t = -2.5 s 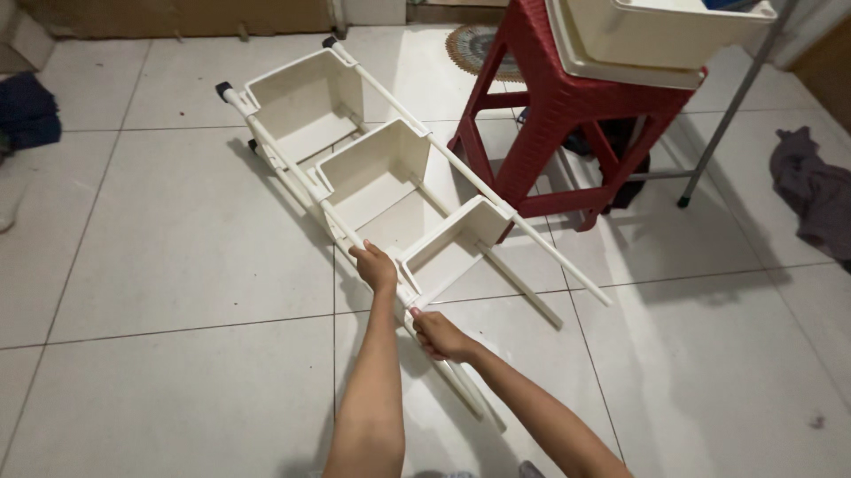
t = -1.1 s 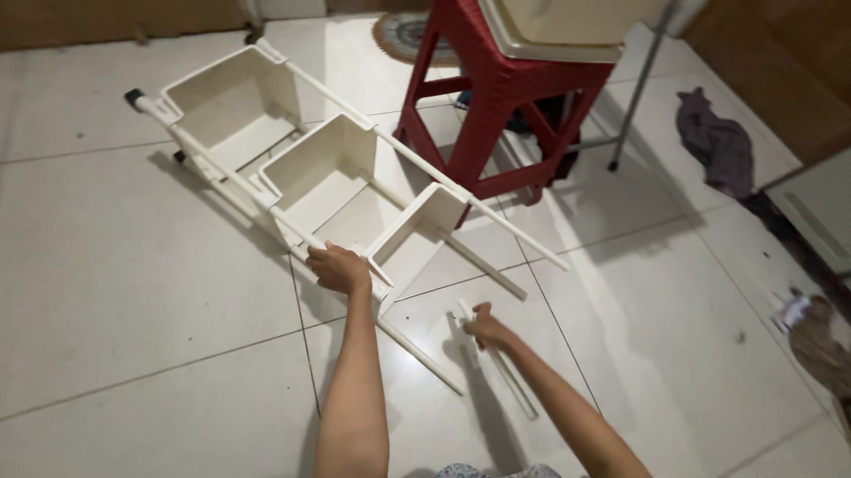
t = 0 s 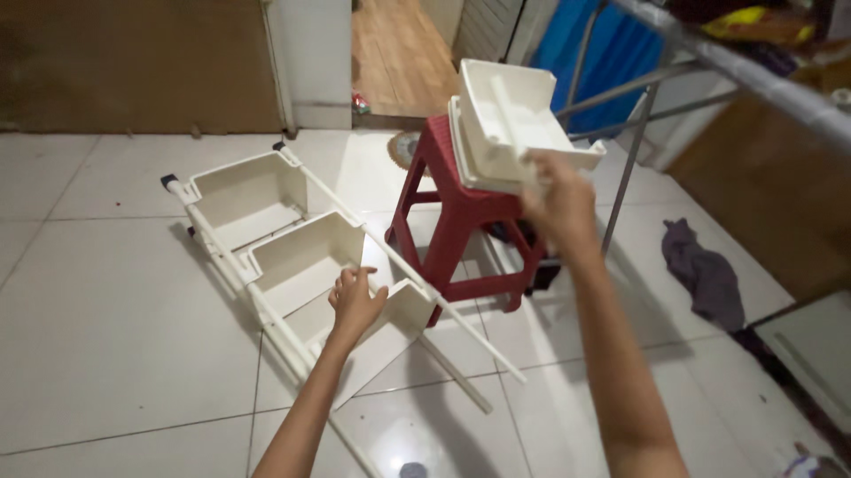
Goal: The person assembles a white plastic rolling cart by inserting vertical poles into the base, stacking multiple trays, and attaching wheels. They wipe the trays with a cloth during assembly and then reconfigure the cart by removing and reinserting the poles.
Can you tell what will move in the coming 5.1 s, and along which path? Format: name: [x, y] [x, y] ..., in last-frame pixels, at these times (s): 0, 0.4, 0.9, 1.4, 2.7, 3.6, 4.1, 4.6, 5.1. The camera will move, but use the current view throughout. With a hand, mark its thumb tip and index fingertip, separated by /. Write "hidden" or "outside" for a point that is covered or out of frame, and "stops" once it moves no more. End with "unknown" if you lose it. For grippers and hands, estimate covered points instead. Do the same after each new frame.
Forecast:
white plastic three-tray cart: [303, 266] [303, 266] [299, 276] [275, 278] [247, 291] [239, 289] [242, 289] stops
white plastic pole: [481, 340] [481, 340] [461, 326] [446, 384] [444, 356] [438, 352] [420, 345] [426, 337] [424, 339]
left hand: [386, 293]/[373, 272] [388, 287]/[375, 270] [385, 299]/[374, 285] [395, 310]/[378, 299] [395, 322]/[368, 302] [389, 323]/[370, 308] [386, 329]/[371, 312] [389, 331]/[372, 309] [377, 322]/[374, 310]
right hand: [518, 193]/[523, 162] [513, 136]/[510, 124] [429, 291]/[432, 275] [403, 335]/[419, 342] [410, 329]/[416, 332] [408, 327]/[413, 333] [406, 320]/[399, 339] [392, 329]/[405, 331] [403, 332]/[409, 339]

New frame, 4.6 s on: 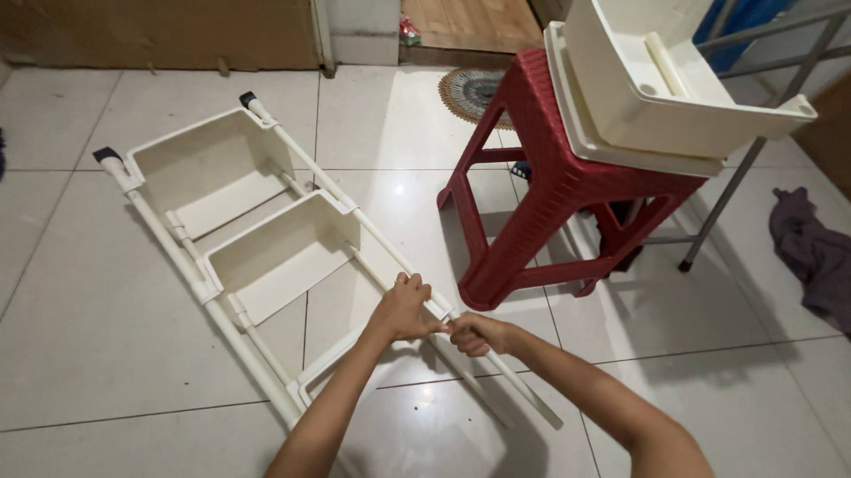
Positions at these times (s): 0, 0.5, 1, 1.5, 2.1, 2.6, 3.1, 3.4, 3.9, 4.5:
white plastic three-tray cart: [282, 266] [279, 264] [267, 280] [268, 288] [281, 272] [277, 255] [249, 231] [241, 204] [241, 193] [204, 180]
white plastic pole: outside outside outside outside outside [405, 447] [404, 453] [374, 447] [340, 448] [429, 448]
white plastic pole: [507, 372] [486, 361] [497, 387] [531, 416] [557, 383] [491, 298] stops
left hand: [443, 330]/[423, 300] [428, 315]/[424, 300] [442, 316]/[424, 289] [433, 323]/[421, 285] [347, 364]/[350, 311] [348, 321]/[353, 298] [303, 276]/[266, 263] [311, 310]/[248, 307] [260, 319]/[235, 293] [228, 315]/[236, 312]
right hand: [445, 325]/[460, 329] [455, 322]/[460, 330] [457, 310]/[462, 305] [483, 341]/[500, 337] [487, 304]/[503, 301] [387, 440]/[406, 421] [370, 403]/[383, 426] [326, 378]/[328, 399] [304, 391]/[322, 418] [412, 423]/[426, 420]

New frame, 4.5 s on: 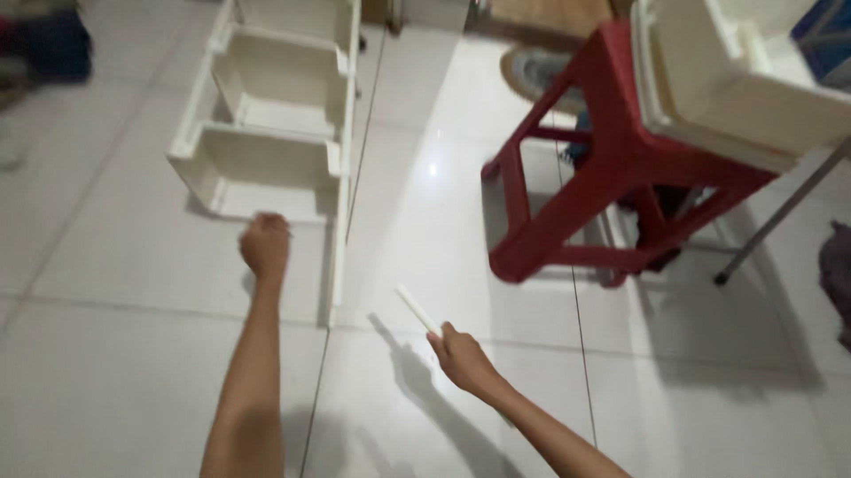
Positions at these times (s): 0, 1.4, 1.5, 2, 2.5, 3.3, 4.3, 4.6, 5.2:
white plastic three-tray cart: [277, 93] [341, 119] [334, 125] [330, 141] [336, 149] [349, 159] [356, 172] [346, 167] [352, 166]
white plastic pole: [340, 246] [469, 252] [458, 262] [444, 323] [432, 330] [464, 313] [526, 309] [522, 311] [495, 344]
left hand: [279, 223]/[286, 223] [415, 223]/[407, 214] [417, 212]/[407, 196] [427, 218]/[416, 216] [425, 221]/[416, 220] [458, 247]/[457, 254] [454, 250]/[444, 216] [460, 244]/[459, 213] [438, 237]/[446, 227]
right hand: [431, 344]/[444, 347] [451, 238]/[468, 236] [443, 252]/[452, 262] [439, 291]/[444, 321] [444, 296]/[437, 326] [457, 329]/[470, 343] [515, 313]/[528, 325] [484, 257]/[496, 264] [476, 265]/[481, 289]

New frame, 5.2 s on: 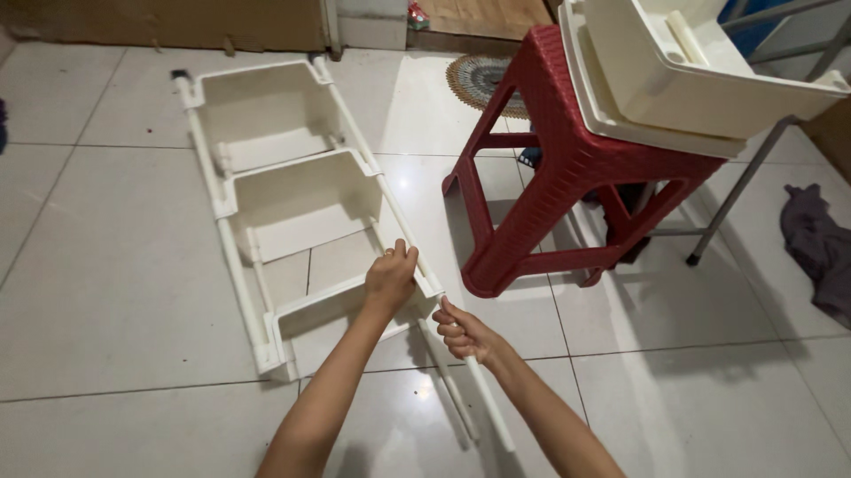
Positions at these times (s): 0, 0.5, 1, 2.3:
white plastic three-tray cart: [299, 212] [314, 209] [286, 193] [278, 187]
white plastic pole: [477, 376] [482, 366] [428, 360] [491, 377]
left hand: [403, 271]/[409, 260] [422, 283]/[419, 257] [395, 247]/[387, 237] [395, 241]/[386, 231]
right hand: [445, 296]/[454, 320] [467, 318]/[454, 340] [415, 304]/[410, 330] [461, 351]/[452, 378]

